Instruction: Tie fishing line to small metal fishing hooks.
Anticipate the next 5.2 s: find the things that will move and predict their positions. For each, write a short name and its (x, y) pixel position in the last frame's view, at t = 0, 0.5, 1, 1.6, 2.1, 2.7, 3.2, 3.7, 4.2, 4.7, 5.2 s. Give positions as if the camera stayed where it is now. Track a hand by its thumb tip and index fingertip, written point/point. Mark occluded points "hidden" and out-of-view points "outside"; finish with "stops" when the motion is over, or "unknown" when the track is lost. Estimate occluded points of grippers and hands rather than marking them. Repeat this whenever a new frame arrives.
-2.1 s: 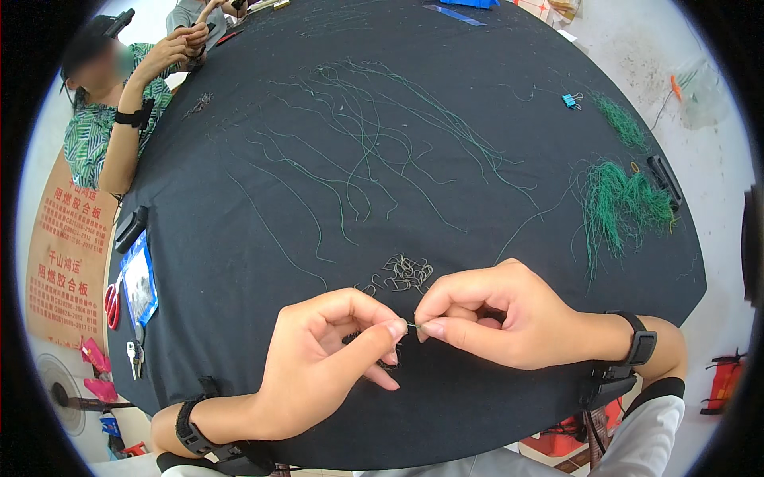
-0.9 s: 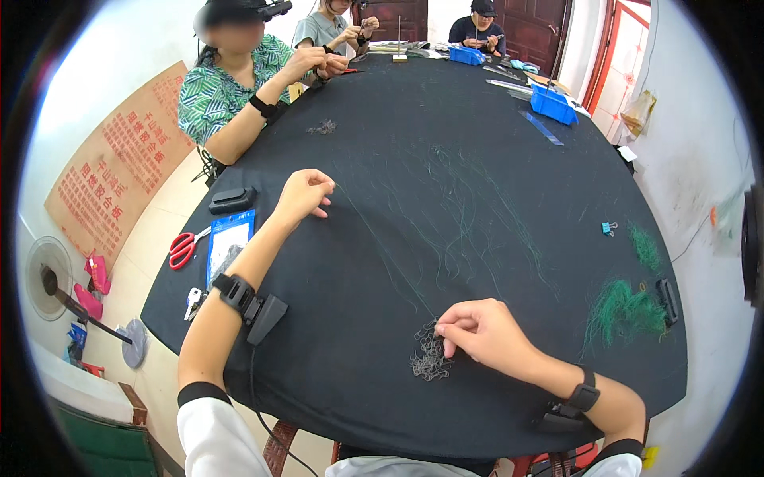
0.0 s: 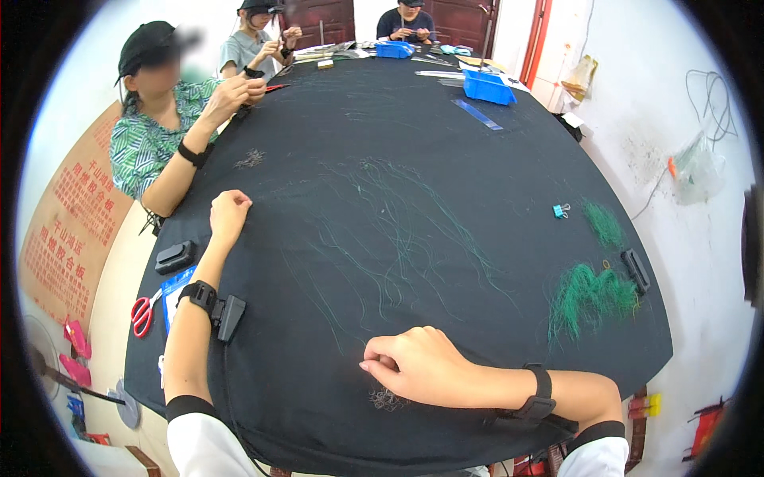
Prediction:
green fishing line with tied hook: (301, 284) (325, 307) stops
green fishing line: hidden hidden (545, 328) (477, 351) (453, 352) (453, 353) (450, 359) (445, 380) (443, 383) (443, 380) (443, 376)
small metal fishing hook: hidden hidden hidden hidden hidden hidden (430, 371) (433, 379) (440, 384) (441, 380) (440, 377)
left hand: (247, 202)/(244, 201) (234, 225)/(228, 226) (252, 300)/(247, 282) (397, 363)/(396, 354) (422, 375)/(417, 368) (410, 374)/(406, 368) (423, 374)/(422, 369) (431, 387)/(436, 365) (431, 389)/(436, 378) (432, 383)/(432, 376) (436, 382)/(437, 371)
right hand: (368, 363)/(374, 362) (520, 285)/(514, 281) (541, 321)/(542, 315) (485, 352)/(485, 351) (457, 353)/(460, 353) (457, 355)/(460, 355) (457, 358)/(453, 357) (455, 379)/(452, 376) (451, 384)/(448, 381) (451, 383)/(449, 379) (450, 378)/(447, 375)

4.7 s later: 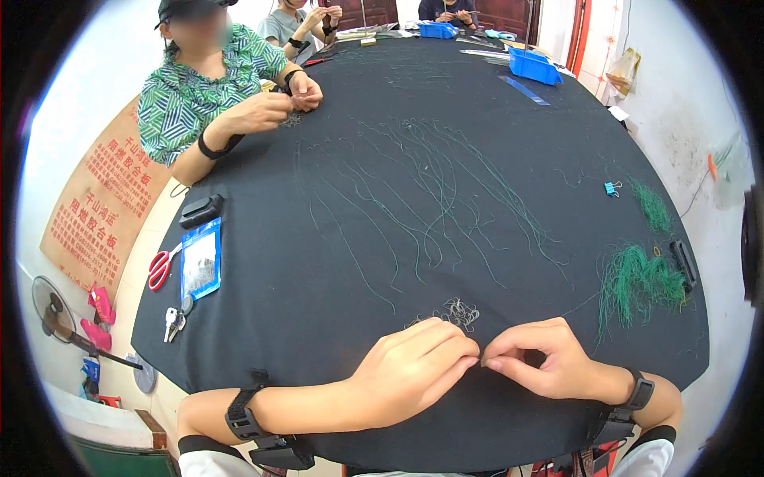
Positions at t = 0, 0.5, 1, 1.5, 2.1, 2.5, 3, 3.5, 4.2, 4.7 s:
left hand: (468, 362)/(470, 352) (474, 361)/(477, 346) (478, 369)/(486, 344) (474, 367)/(476, 350) (465, 363)/(471, 352) (465, 362)/(471, 351) (463, 361)/(469, 353) (467, 369)/(477, 359) stops

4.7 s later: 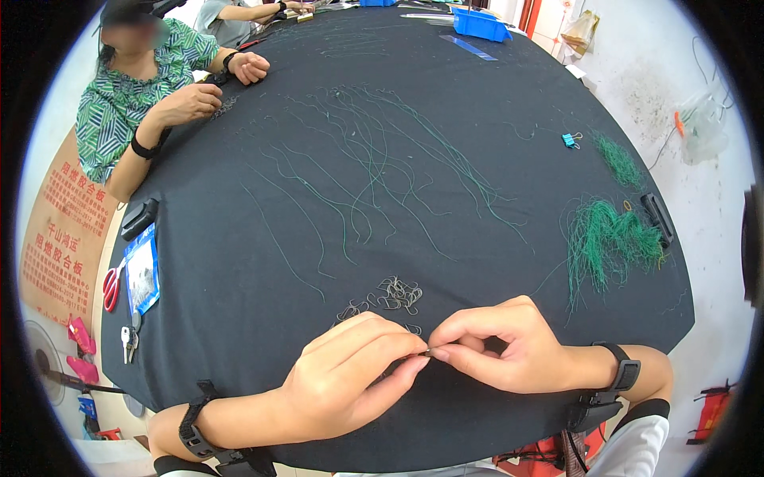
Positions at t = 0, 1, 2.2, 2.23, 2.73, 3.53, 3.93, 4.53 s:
green fishing line: (430, 352) (426, 352) (427, 352) (428, 352) (426, 347) (391, 179) (392, 166) (452, 291)
small metal fishing hook: (427, 353) (424, 352) (425, 352) (425, 352) (424, 347) (543, 229) (556, 223) (498, 327)
left hand: (416, 359)/(420, 346) (415, 359)/(417, 343) (412, 357)/(418, 346) (413, 356)/(419, 347) (405, 348)/(410, 341) (175, 172)/(193, 157) (146, 162)/(164, 147) (309, 260)/(338, 258)
right hand: (442, 351)/(437, 350) (440, 356)/(431, 350) (442, 356)/(432, 348) (443, 356)/(432, 347) (445, 351)/(437, 345) (551, 223)/(546, 228) (562, 215)/(559, 222) (510, 320)/(508, 316)

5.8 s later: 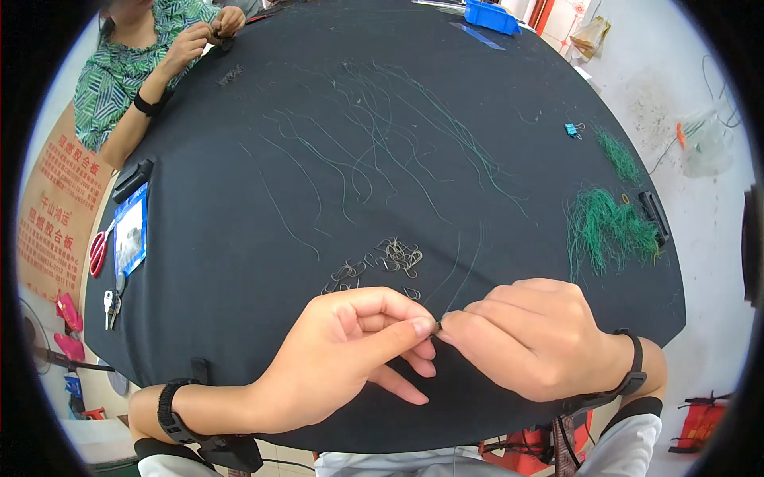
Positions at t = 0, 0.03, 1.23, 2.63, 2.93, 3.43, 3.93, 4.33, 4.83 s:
right hand: (473, 339)/(463, 324) (471, 337)/(463, 323) (465, 357)/(461, 344) (477, 328)/(466, 323) (466, 342)/(464, 320) (472, 331)/(467, 323) (472, 331)/(473, 325) (475, 329)/(473, 324) (483, 328)/(482, 315)

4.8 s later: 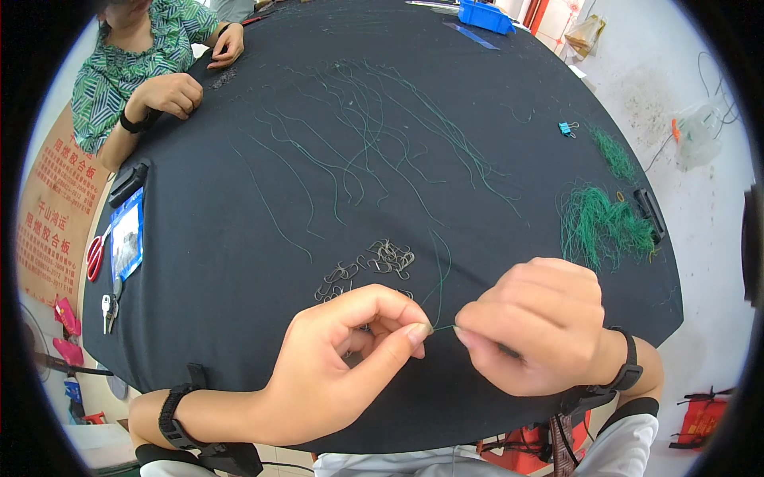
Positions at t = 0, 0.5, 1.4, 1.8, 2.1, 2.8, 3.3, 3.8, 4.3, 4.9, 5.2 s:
green fishing line: (441, 292) (439, 292) (433, 303) (433, 303) (431, 302) (432, 307) (428, 303) (428, 314) (435, 303) stops
small metal fishing hook: (430, 329) (430, 327) (422, 316) (423, 319) (414, 309) (415, 306) (413, 303) (423, 317) (424, 321) stops
left hand: (420, 334)/(422, 320) (415, 332)/(419, 322) (403, 325)/(412, 312) (408, 326)/(411, 311) (399, 313)/(404, 304) (387, 313)/(398, 303) (390, 308)/(397, 297) (405, 324)/(409, 309) (408, 330)/(421, 319) (413, 324)/(419, 321) (411, 323)/(418, 323)
right hand: (476, 329)/(474, 316) (452, 323)/(442, 311) (449, 323)/(441, 311) (450, 323)/(445, 311) (444, 329)/(443, 319) (443, 335)/(437, 333) (438, 338)/(441, 328) (442, 323)/(438, 305) (455, 337)/(439, 303) (457, 344)/(437, 309) (457, 346)/(436, 311)

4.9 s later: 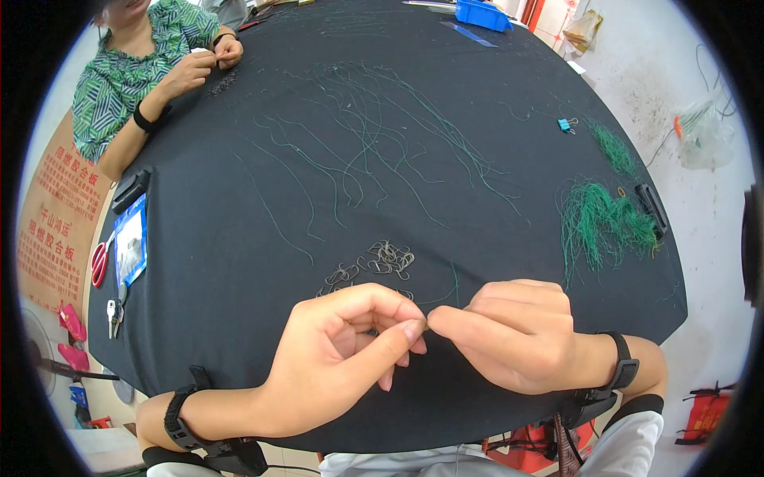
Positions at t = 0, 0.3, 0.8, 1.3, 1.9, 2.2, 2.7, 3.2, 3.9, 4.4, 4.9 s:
green fishing line: (436, 303) (435, 302) (435, 302) (427, 306) (426, 307) (427, 308) (429, 314) (434, 322) (436, 332) (430, 337) (436, 327)
small metal fishing hook: (426, 322) (425, 324) (426, 325) (415, 310) (415, 306) (417, 308) (423, 314) (430, 330) (437, 339) (432, 343) (427, 322)
left hand: (414, 324)/(421, 321) (413, 323)/(420, 323) (413, 326)/(420, 323) (399, 312)/(408, 309) (397, 312)/(403, 302) (388, 317)/(398, 305) (396, 319)/(409, 312) (400, 331)/(419, 325) (413, 345)/(420, 338) (404, 343)/(419, 331) (401, 326)/(417, 319)
right hand: (460, 343)/(439, 309) (460, 345)/(437, 311) (461, 346)/(439, 313) (446, 325)/(445, 313) (441, 345)/(432, 340) (444, 342)/(444, 332) (448, 341)/(452, 328) (459, 342)/(459, 327) (449, 330)/(452, 314) (436, 344)/(425, 335) (453, 363)/(438, 351)

